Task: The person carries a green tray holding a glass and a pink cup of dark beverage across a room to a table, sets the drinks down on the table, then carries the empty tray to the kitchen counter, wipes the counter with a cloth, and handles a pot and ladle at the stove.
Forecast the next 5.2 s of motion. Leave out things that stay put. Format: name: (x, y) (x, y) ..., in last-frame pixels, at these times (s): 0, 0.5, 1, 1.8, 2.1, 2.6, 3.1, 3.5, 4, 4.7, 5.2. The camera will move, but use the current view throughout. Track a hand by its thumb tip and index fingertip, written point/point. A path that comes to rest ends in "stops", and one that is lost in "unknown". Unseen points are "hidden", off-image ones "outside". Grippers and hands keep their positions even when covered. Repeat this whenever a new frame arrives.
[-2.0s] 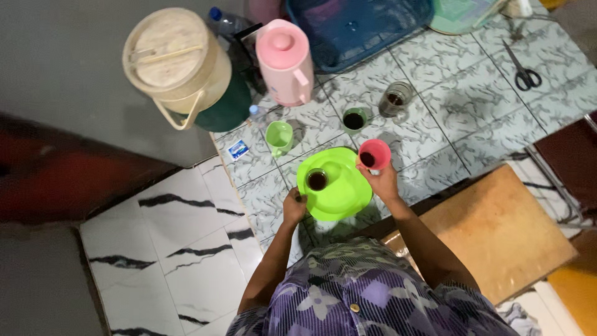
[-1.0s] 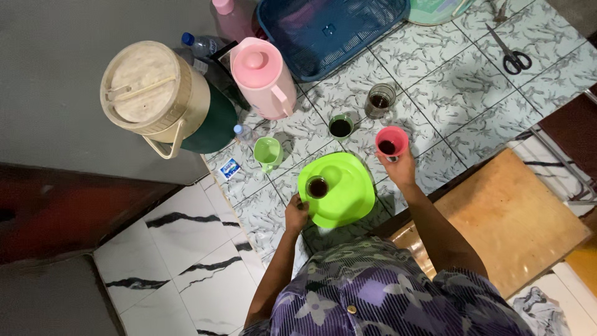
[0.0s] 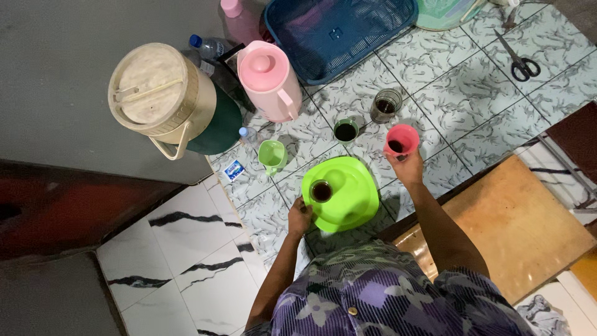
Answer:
green plastic tray: (340, 194) (340, 194) (339, 194) (336, 195) (336, 195) (337, 195) (336, 195) (335, 196) (332, 199) (327, 202) (325, 206)
small clear drinking glass: (321, 190) (321, 191) (320, 191) (319, 192) (316, 194) (316, 193) (317, 193) (320, 193) (329, 186) (334, 178) (346, 168)
left hand: (311, 205)/(307, 197) (310, 206)/(307, 199) (309, 206)/(306, 198) (308, 207)/(304, 200) (307, 207)/(303, 198) (307, 206)/(303, 199) (307, 205)/(303, 197) (306, 209)/(303, 202) (303, 211)/(299, 204) (299, 214)/(296, 208) (295, 217)/(293, 211)
right hand: (385, 153)/(400, 141) (385, 155)/(399, 144) (386, 167)/(409, 153) (326, 206)/(331, 177) (312, 208)/(319, 178) (309, 207)/(318, 181) (311, 206)/(320, 180) (313, 206)/(324, 180) (322, 198)/(334, 175) (326, 189)/(338, 168) (335, 179)/(351, 159)

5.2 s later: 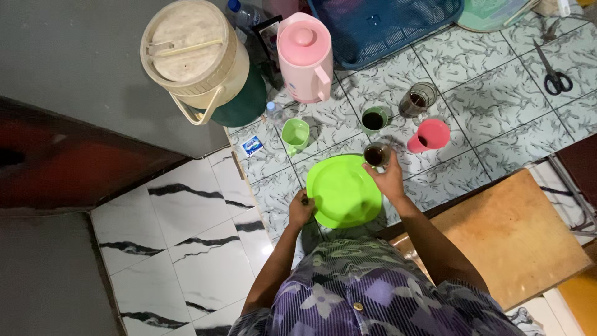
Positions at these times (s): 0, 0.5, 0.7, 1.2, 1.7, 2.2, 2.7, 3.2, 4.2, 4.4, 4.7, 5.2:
small clear drinking glass: (377, 155) (383, 151) (385, 150) (390, 146) stops
right hand: (364, 165)/(383, 146) (370, 160)/(390, 143) (372, 160)/(393, 143) (375, 156)/(396, 140) stops

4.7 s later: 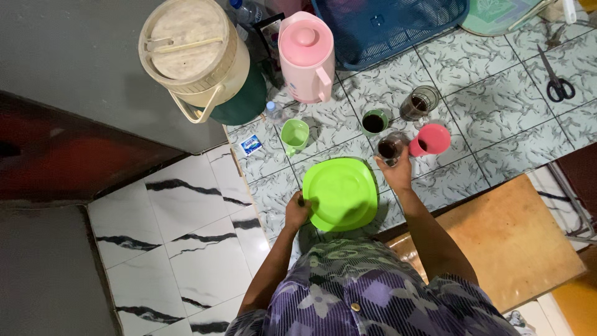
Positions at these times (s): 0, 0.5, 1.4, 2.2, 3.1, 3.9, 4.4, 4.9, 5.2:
right hand: (375, 158)/(395, 143) (375, 158)/(395, 142) (375, 167)/(397, 155) (368, 182)/(374, 171) (369, 183)/(373, 171) (369, 184)/(372, 171) (369, 184)/(373, 171) (365, 183)/(369, 170) (362, 179)/(365, 167)

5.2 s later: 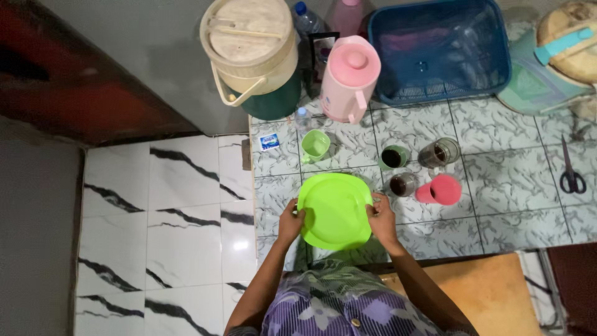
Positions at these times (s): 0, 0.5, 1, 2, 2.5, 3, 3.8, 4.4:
green plastic tray: (336, 211) (331, 210) (301, 218) (185, 253) (147, 280) (120, 316) outside outside
left hand: (303, 210)/(301, 199) (297, 209)/(296, 198) (265, 217)/(265, 203) (147, 275)/(146, 262) (116, 316)/(112, 306) outside outside outside
right hand: (367, 206)/(373, 195) (365, 208)/(371, 197) (336, 214)/(344, 202) (216, 227)/(215, 215) (167, 244)/(163, 231) (125, 277)/(118, 265) outside outside

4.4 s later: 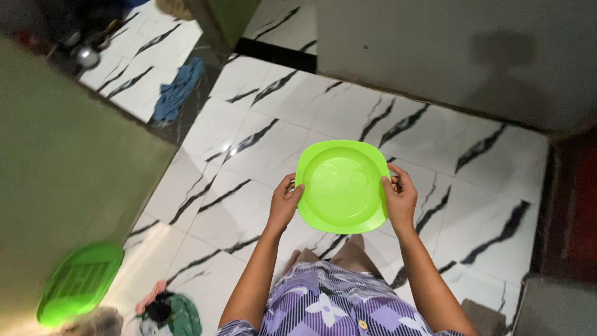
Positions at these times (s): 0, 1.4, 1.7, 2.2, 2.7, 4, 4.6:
green plastic tray: (342, 187) (294, 94) (262, 79) (211, 74) (197, 55) outside outside
left hand: (302, 186)/(302, 176) (263, 112)/(259, 108) (232, 97)/(228, 93) (184, 94)/(182, 90) (172, 75)/(169, 73) outside/(148, 1) outside
right hand: (383, 179)/(388, 166) (317, 66)/(315, 56) (284, 51)/(281, 43) (229, 45)/(226, 36) (213, 29)/(209, 21) outside outside

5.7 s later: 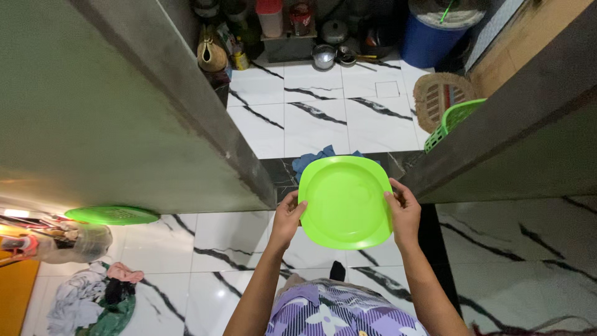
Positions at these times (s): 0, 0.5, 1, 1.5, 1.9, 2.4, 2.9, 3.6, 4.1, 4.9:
green plastic tray: (345, 203) (359, 166) (348, 108) (333, 74) (339, 54) (360, 21) (365, 9) outside outside outside
left hand: (305, 201)/(307, 193) (321, 166)/(322, 158) (313, 109)/(313, 103) (302, 72)/(303, 68) (308, 55)/(308, 52) (330, 22)/(330, 20) (336, 10)/(335, 10) outside outside outside
right hand: (386, 194)/(390, 181) (398, 157)/(401, 145) (383, 99)/(387, 90) (365, 67)/(370, 60) (369, 45)/(373, 37) (390, 11)/(393, 3) outside outside outside outside

